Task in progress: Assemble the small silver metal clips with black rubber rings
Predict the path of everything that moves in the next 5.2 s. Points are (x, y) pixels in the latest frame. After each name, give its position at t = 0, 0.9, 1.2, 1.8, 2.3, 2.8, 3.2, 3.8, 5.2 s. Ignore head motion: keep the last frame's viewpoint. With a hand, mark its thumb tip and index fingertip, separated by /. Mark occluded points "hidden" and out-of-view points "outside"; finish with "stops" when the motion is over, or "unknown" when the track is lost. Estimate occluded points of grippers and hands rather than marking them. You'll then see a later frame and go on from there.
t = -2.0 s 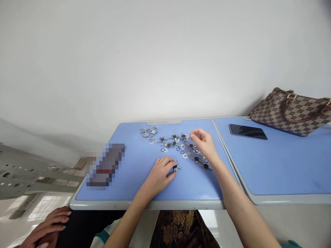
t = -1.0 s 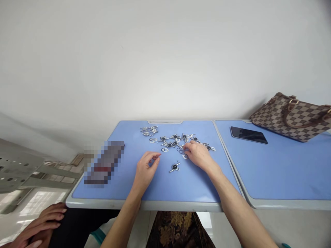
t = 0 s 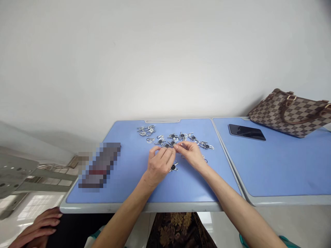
left hand: (172, 153)/(176, 153) (171, 168)/(173, 165) (169, 168)/(173, 166) (172, 168)/(174, 164) (171, 167)/(173, 165) (170, 164)/(174, 165) (172, 166)/(174, 161) (171, 164)/(173, 164) (161, 150)/(159, 152)
right hand: (173, 145)/(174, 150) (178, 163)/(177, 166) (176, 162)/(175, 166) (179, 163)/(177, 166) (183, 151)/(181, 153) (179, 164)/(178, 166) (180, 160)/(180, 164) (179, 162)/(179, 163) (183, 149)/(180, 150)

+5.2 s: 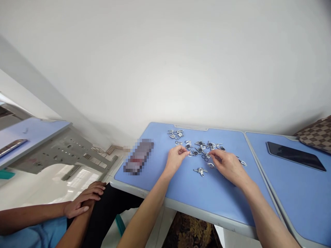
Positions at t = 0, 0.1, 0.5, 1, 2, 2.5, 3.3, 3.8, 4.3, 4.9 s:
black rubber ring: (207, 156) (205, 156) (200, 158) (202, 158) hidden hidden hidden hidden hidden hidden
left hand: (190, 152)/(187, 154) (192, 152)/(189, 154) (201, 158)/(199, 155) (201, 160)/(200, 154) (201, 170)/(202, 168) (202, 172)/(204, 170) (201, 171)/(203, 170) (188, 152)/(187, 153) (192, 154)/(192, 153) (200, 159)/(199, 164)
right hand: (212, 156)/(209, 156) (208, 158)/(204, 157) (205, 160)/(200, 159) (207, 161)/(203, 158) (205, 170)/(200, 167) (215, 162)/(208, 163) (215, 161)/(209, 162) (214, 164)/(211, 161) (213, 162)/(210, 163) (206, 162)/(205, 163)

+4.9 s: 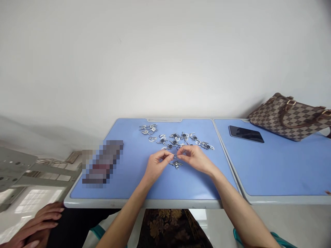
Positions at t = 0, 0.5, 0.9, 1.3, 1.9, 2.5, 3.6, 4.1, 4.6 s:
left hand: (173, 155)/(172, 160) (175, 166)/(178, 163) (175, 165)/(179, 163) (173, 166)/(177, 161) (177, 166)/(178, 163) (174, 164)/(176, 163) (174, 165)/(175, 166) stops
right hand: (179, 156)/(179, 158) (186, 163)/(182, 167) (185, 161)/(182, 164) (180, 161)/(179, 163) (185, 156)/(182, 158) (183, 164)/(183, 166) (183, 166)/(184, 168) (182, 160)/(179, 162) (182, 161)/(179, 164)

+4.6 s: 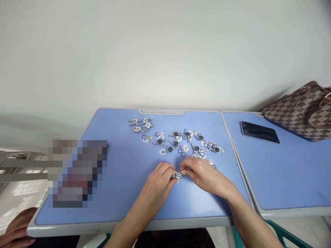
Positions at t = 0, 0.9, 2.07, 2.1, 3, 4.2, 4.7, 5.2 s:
right hand: (186, 170)/(183, 175) (184, 169)/(178, 173) (184, 172)/(183, 178) (184, 173)/(183, 179) (182, 171)/(181, 175) (187, 162)/(186, 161) (186, 165)/(182, 168) (185, 166)/(182, 171)

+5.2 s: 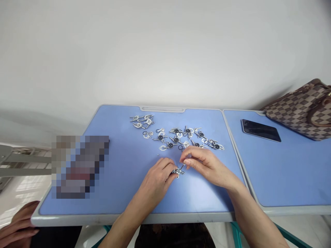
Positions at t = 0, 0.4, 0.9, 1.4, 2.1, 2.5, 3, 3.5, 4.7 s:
right hand: (184, 160)/(181, 166) (186, 166)/(177, 164) (185, 164)/(174, 158) (185, 166)/(174, 161) (181, 169)/(175, 162) (187, 167)/(175, 160) (181, 166)/(181, 165) (187, 170)/(180, 170) (183, 160)/(180, 160)

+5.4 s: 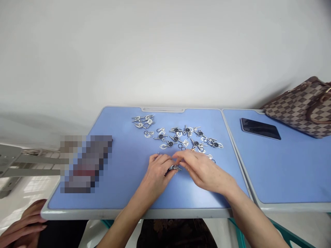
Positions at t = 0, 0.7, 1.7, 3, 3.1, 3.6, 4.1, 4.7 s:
left hand: (175, 167)/(177, 168) (175, 168)/(177, 168) (176, 169)/(171, 167) (170, 169)/(181, 165) (171, 169)/(180, 165) (176, 170)/(176, 166) (174, 168)/(177, 169) (174, 169)/(177, 170)
right hand: (180, 163)/(175, 162) (177, 164)/(173, 162) (212, 137)/(204, 135) (188, 146)/(185, 147) (188, 146)/(185, 147) (186, 159)/(181, 162) (186, 164)/(178, 167) (186, 165)/(174, 164)

